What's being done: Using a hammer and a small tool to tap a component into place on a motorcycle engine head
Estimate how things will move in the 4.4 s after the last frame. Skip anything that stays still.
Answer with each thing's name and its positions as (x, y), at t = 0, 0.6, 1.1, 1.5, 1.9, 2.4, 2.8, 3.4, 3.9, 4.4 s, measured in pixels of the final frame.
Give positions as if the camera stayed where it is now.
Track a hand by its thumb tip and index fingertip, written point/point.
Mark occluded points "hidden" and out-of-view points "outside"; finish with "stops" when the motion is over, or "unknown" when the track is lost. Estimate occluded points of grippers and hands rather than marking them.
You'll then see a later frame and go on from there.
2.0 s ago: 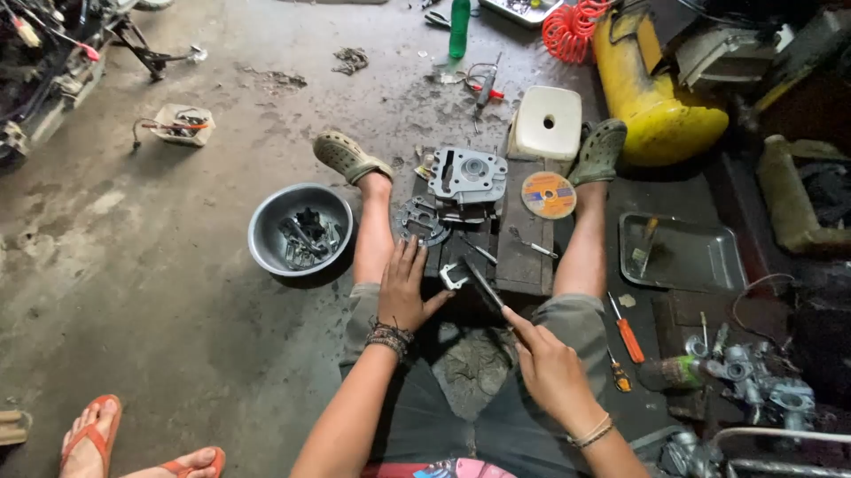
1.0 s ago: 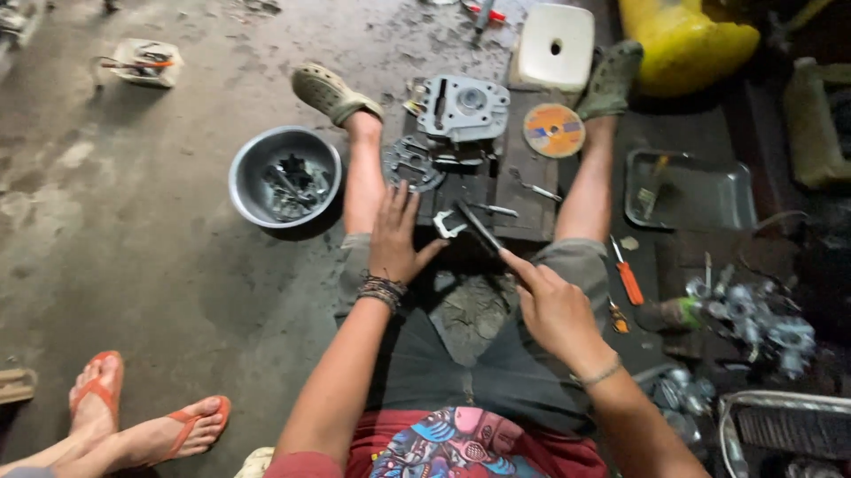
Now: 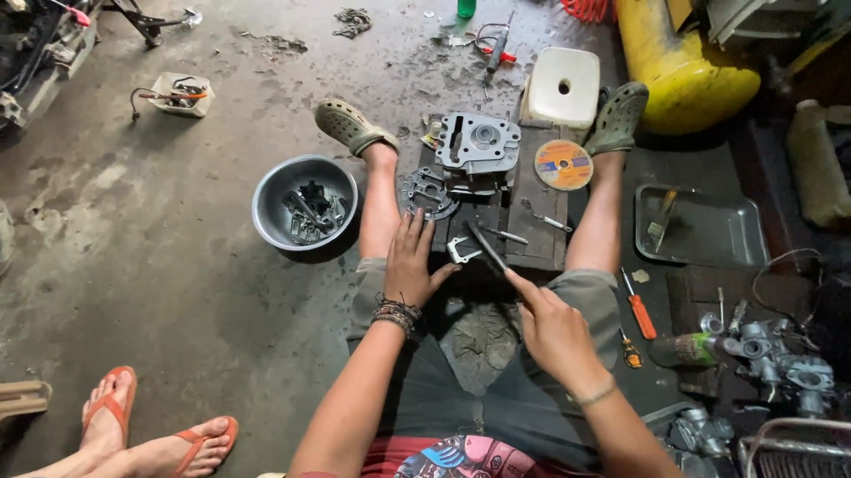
wire brush with red handle: (500, 263) (526, 257) (567, 246) (570, 233) (498, 270) (494, 272) (492, 271) (478, 251) (475, 247) (474, 242)
right hand: (526, 311)/(507, 272) (545, 306)/(534, 264) (579, 283)/(576, 249) (581, 274)/(580, 239) (522, 313)/(507, 273) (517, 321)/(501, 278) (515, 321)/(499, 276) (503, 301)/(485, 257) (500, 294)/(482, 252) (500, 294)/(485, 248)

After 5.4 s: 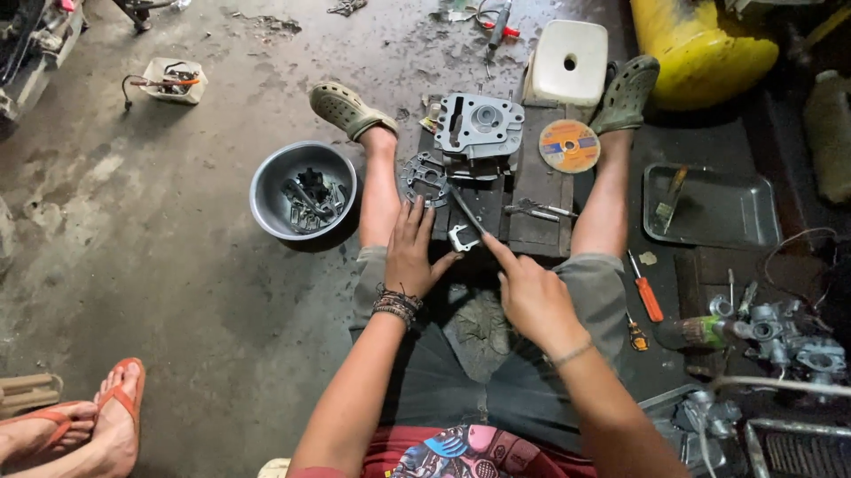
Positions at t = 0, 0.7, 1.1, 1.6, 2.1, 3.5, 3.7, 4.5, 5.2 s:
wire brush with red handle: (479, 230) (504, 257) (508, 256) (517, 244) (523, 56) (517, 95) (522, 104) (500, 208) (481, 248)
silver engine cylinder head: (479, 131) (479, 131) (479, 131) (479, 131) (477, 133) (489, 136) (489, 138) (509, 144) (509, 144)
right hand: (507, 276)/(487, 234) (541, 306)/(516, 262) (536, 311)/(517, 260) (536, 284)/(546, 241) (507, 120)/(523, 114) (516, 154)/(528, 150) (517, 160)/(530, 157) (497, 237)/(512, 223) (523, 301)/(486, 249)

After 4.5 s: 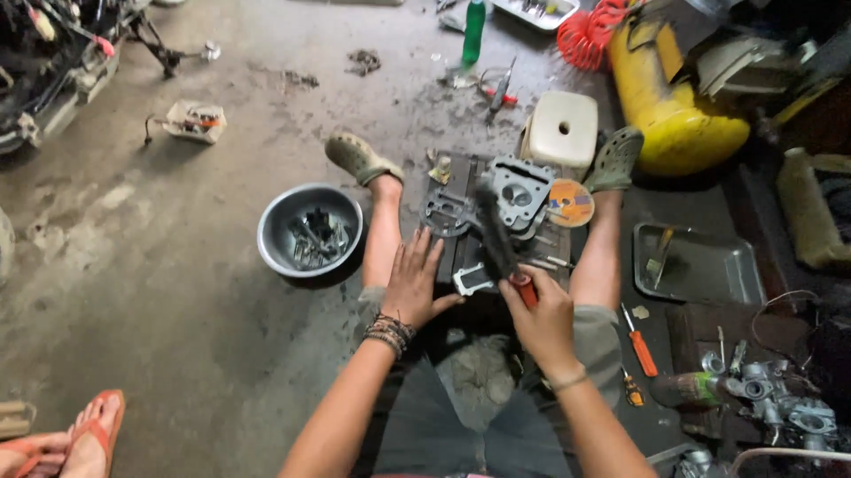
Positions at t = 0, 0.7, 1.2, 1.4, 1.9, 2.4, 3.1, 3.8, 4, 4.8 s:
wire brush with red handle: (505, 255) (485, 291) (482, 281) (504, 298) (509, 304) (510, 304) (495, 279) (516, 302) (534, 305) (479, 290)
right hand: (502, 282)/(516, 269) (524, 346)/(490, 293) (522, 335)/(488, 286) (548, 355)/(510, 301) (545, 351)/(518, 308) (548, 350)/(518, 306) (533, 329)/(501, 280) (542, 354)/(523, 304) (555, 356)/(541, 303) (501, 334)/(482, 289)

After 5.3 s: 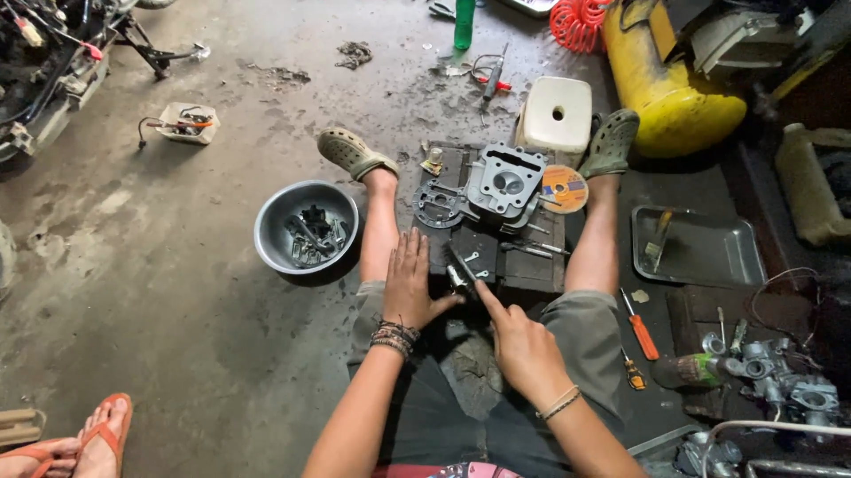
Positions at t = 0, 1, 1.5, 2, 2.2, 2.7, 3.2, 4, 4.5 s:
wire brush with red handle: (475, 281) (481, 301) (492, 306) (479, 295) (481, 298) (486, 291) (486, 280) (480, 273) (488, 276)
right hand: (495, 325)/(481, 281) (520, 353)/(487, 301) (529, 359)/(502, 309) (515, 339)/(483, 294) (524, 350)/(488, 301) (522, 336)/(493, 295) (524, 321)/(494, 281) (517, 316)/(487, 275) (526, 323)/(495, 281)

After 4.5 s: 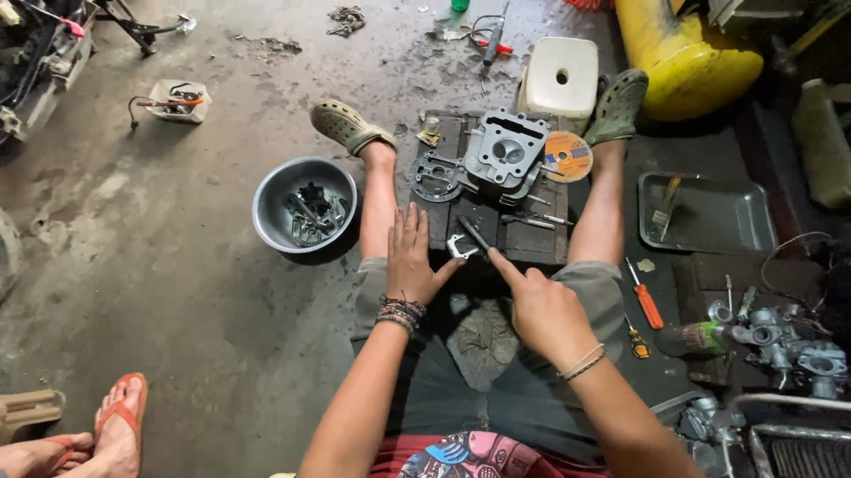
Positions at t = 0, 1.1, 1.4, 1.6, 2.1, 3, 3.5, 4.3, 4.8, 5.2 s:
wire brush with red handle: (487, 248) (488, 249) (537, 287) (494, 264) (511, 265) (496, 249) (488, 250) (522, 286) (492, 256) (484, 249)
right hand: (527, 295)/(494, 253) (518, 291)/(495, 250) (563, 338)/(543, 287) (519, 314)/(502, 266) (539, 313)/(517, 265) (518, 295)/(502, 251) (513, 292)/(493, 251) (544, 338)/(528, 286) (519, 308)/(498, 260) (511, 298)/(491, 252)

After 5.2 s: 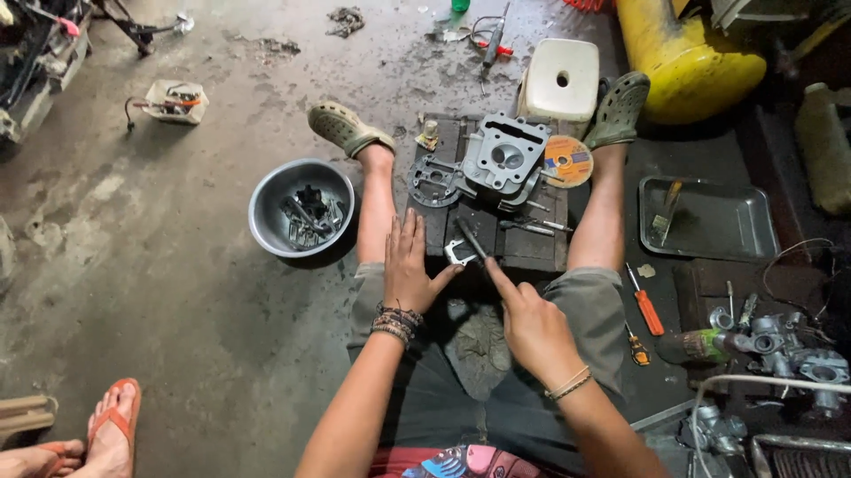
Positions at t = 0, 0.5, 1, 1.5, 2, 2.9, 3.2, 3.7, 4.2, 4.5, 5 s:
wire brush with red handle: (484, 256) (515, 285) (501, 275) (500, 276) (489, 266) (491, 247) (509, 277) (496, 268) (482, 262) (483, 255) (489, 268)
right hand: (512, 307)/(491, 260) (538, 338)/(524, 285) (531, 321)/(507, 278) (529, 325)/(507, 280) (519, 314)/(496, 267) (519, 291)/(495, 249) (547, 326)/(516, 279) (527, 318)/(503, 269) (519, 304)/(489, 264) (513, 299)/(490, 258) (519, 313)/(496, 268)

